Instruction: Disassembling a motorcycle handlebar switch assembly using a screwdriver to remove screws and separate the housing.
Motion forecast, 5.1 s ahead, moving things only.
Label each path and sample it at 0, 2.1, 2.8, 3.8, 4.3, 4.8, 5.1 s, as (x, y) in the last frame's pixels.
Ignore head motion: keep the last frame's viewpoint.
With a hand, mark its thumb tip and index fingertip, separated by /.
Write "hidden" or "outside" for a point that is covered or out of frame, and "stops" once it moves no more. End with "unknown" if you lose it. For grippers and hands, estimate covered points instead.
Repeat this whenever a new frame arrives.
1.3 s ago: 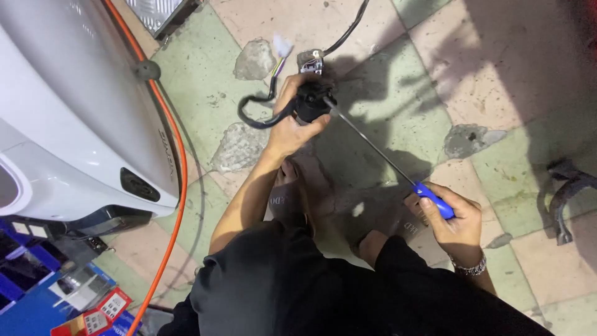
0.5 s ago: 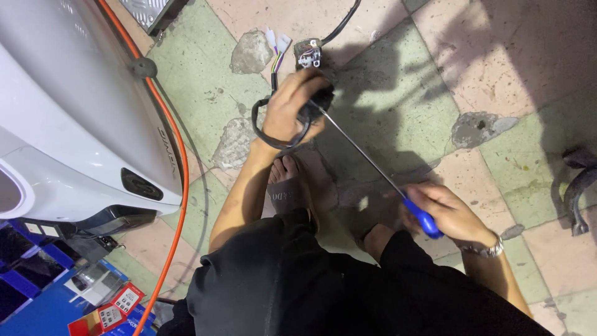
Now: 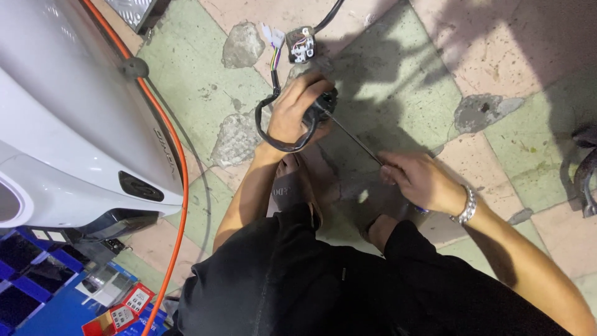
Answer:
blue-handled screwdriver: (373, 157) (386, 147) (385, 149) (391, 162) (394, 154) (398, 151) (399, 151)
black switch housing with cable: (319, 106) (293, 116) (301, 110) (318, 110) stops
left hand: (334, 116)/(333, 83) (306, 106)/(311, 101) (314, 101)/(314, 95) (338, 108)/(335, 101) stops
right hand: (388, 172)/(381, 170) (423, 170)/(425, 158) (421, 164)/(413, 177) (396, 159)/(398, 164) (396, 161)/(397, 157) (397, 156)/(400, 150) (398, 154)/(400, 153)

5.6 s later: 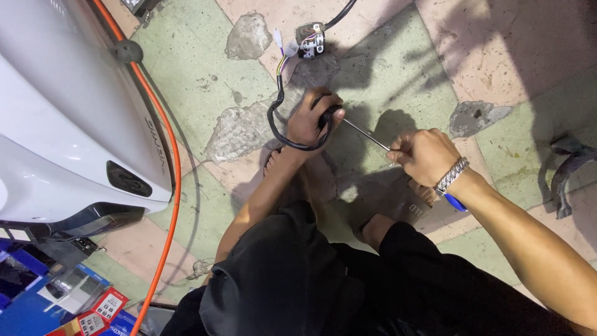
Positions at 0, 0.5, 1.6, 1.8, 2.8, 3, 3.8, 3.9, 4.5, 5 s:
blue-handled screwdriver: (395, 153) (413, 132) (376, 122) (374, 123) (388, 138) (388, 144) (386, 148) (388, 151) (389, 148) (393, 144)
black switch housing with cable: (326, 113) (331, 111) (343, 116) (345, 120) (315, 104) (318, 106) (321, 116) (323, 120) (296, 114) (324, 112)
left hand: (342, 110)/(341, 100) (349, 123)/(344, 92) (352, 128)/(351, 98) (351, 128)/(352, 101) (339, 120)/(325, 85) (337, 121)/(323, 85) (339, 126)/(336, 101) (340, 132)/(338, 113) (316, 114)/(315, 101) (349, 121)/(344, 103)
right hand: (393, 157)/(398, 159) (393, 131)/(401, 129) (362, 120)/(364, 117) (365, 125)/(364, 120) (388, 139)/(383, 132) (385, 144)/(381, 141) (388, 158)/(384, 150) (387, 157)/(382, 148) (436, 163)/(418, 168) (403, 150)/(403, 163)

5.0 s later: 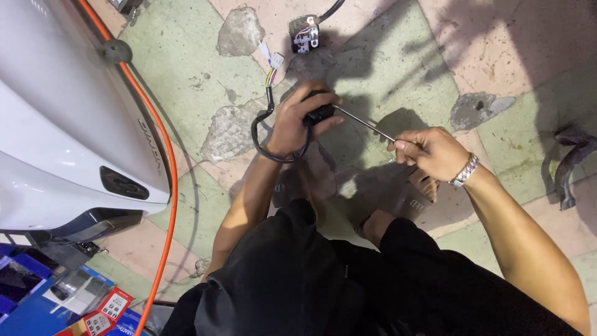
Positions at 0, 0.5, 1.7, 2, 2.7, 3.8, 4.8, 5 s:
blue-handled screwdriver: (390, 139) (397, 144) (405, 134) (411, 134) (399, 101) (437, 66) (469, 82) hidden
black switch housing with cable: (318, 109) (324, 113) (329, 111) (333, 108) (331, 105) (266, 95) (267, 94) (288, 103)
black housing cover half: hidden hidden hidden hidden hidden (391, 50) (384, 211) (384, 211)
left hand: (345, 117)/(339, 99) (347, 121)/(345, 102) (353, 123)/(348, 98) (356, 123)/(344, 83) (351, 120)/(332, 78) (273, 111)/(266, 73) (280, 119)/(253, 86) (308, 135)/(257, 86)
right hand: (400, 145)/(400, 158) (401, 152)/(405, 152) (396, 133)/(405, 143) (392, 136)/(400, 130) (375, 108)/(386, 104) (382, 47)/(423, 32) (439, 84)/(481, 55) (361, 114)/(388, 58)

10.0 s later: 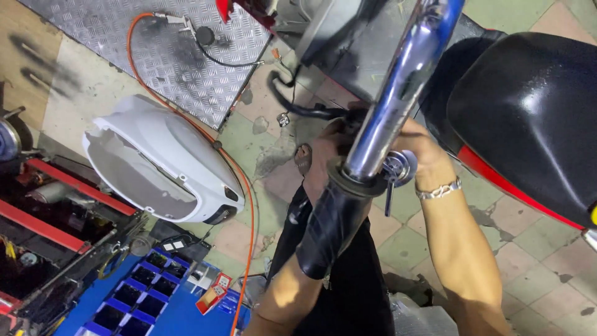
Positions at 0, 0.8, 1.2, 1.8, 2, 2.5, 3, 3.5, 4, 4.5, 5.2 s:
black switch housing with cable: (354, 123) (357, 119) (359, 116) (366, 117) (370, 114) (374, 115) (378, 114) (376, 114) (364, 113) (373, 117) (389, 131)
brake lever assembly with chrome bell: (387, 163) (372, 150) (377, 140) (383, 147) (385, 144) (379, 146) (373, 146) (365, 149) (362, 145) (372, 149) (418, 160)
left hand: (378, 162)/(365, 129) (369, 180)/(356, 155) (371, 179)/(356, 143) (381, 183)/(360, 143) (384, 180)/(361, 140) (382, 177)/(363, 141) (374, 177)/(365, 153) (368, 177)/(363, 155) (357, 174)/(351, 145) (374, 181)/(347, 141) (359, 183)/(357, 142)
right hand: (387, 144)/(377, 117) (383, 124)/(365, 106) (388, 107)/(355, 98) (399, 114)/(355, 101) (397, 114)/(369, 91) (410, 113)/(377, 93) (406, 113)/(377, 93) (399, 115)/(370, 92) (392, 110)/(366, 98) (395, 132)/(394, 119) (384, 167)/(386, 154)

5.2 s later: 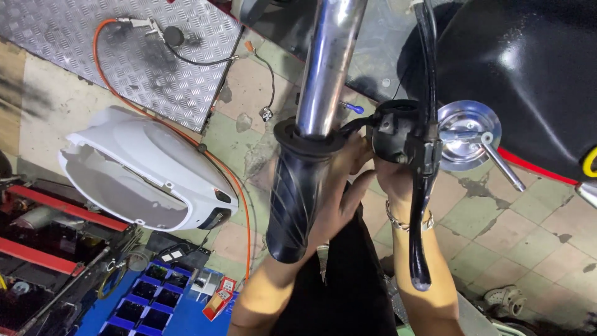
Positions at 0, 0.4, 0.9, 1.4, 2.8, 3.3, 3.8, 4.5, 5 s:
black switch housing with cable: (392, 119) (395, 127) (399, 124) (404, 122) (390, 110) (403, 95) (429, 96) (447, 118) outside
brake lever assembly with chrome bell: (424, 145) (429, 147) (428, 149) (430, 147) (398, 138) (375, 144) (372, 146) (376, 141) (365, 127)
left hand: (374, 175)/(369, 134) (394, 156)/(394, 102) (388, 153)/(394, 97) (393, 164)/(405, 103) (395, 146)/(392, 100) (381, 152)/(378, 113) (370, 167)/(368, 122) (374, 161)/(370, 112) (354, 157)/(353, 94)
right hand: (391, 156)/(391, 143) (405, 165)/(403, 150) (409, 163)/(404, 146) (412, 145)/(400, 123) (401, 159)/(398, 126) (437, 109)/(403, 99) (464, 98)/(419, 98) (477, 101)/(450, 95) outside

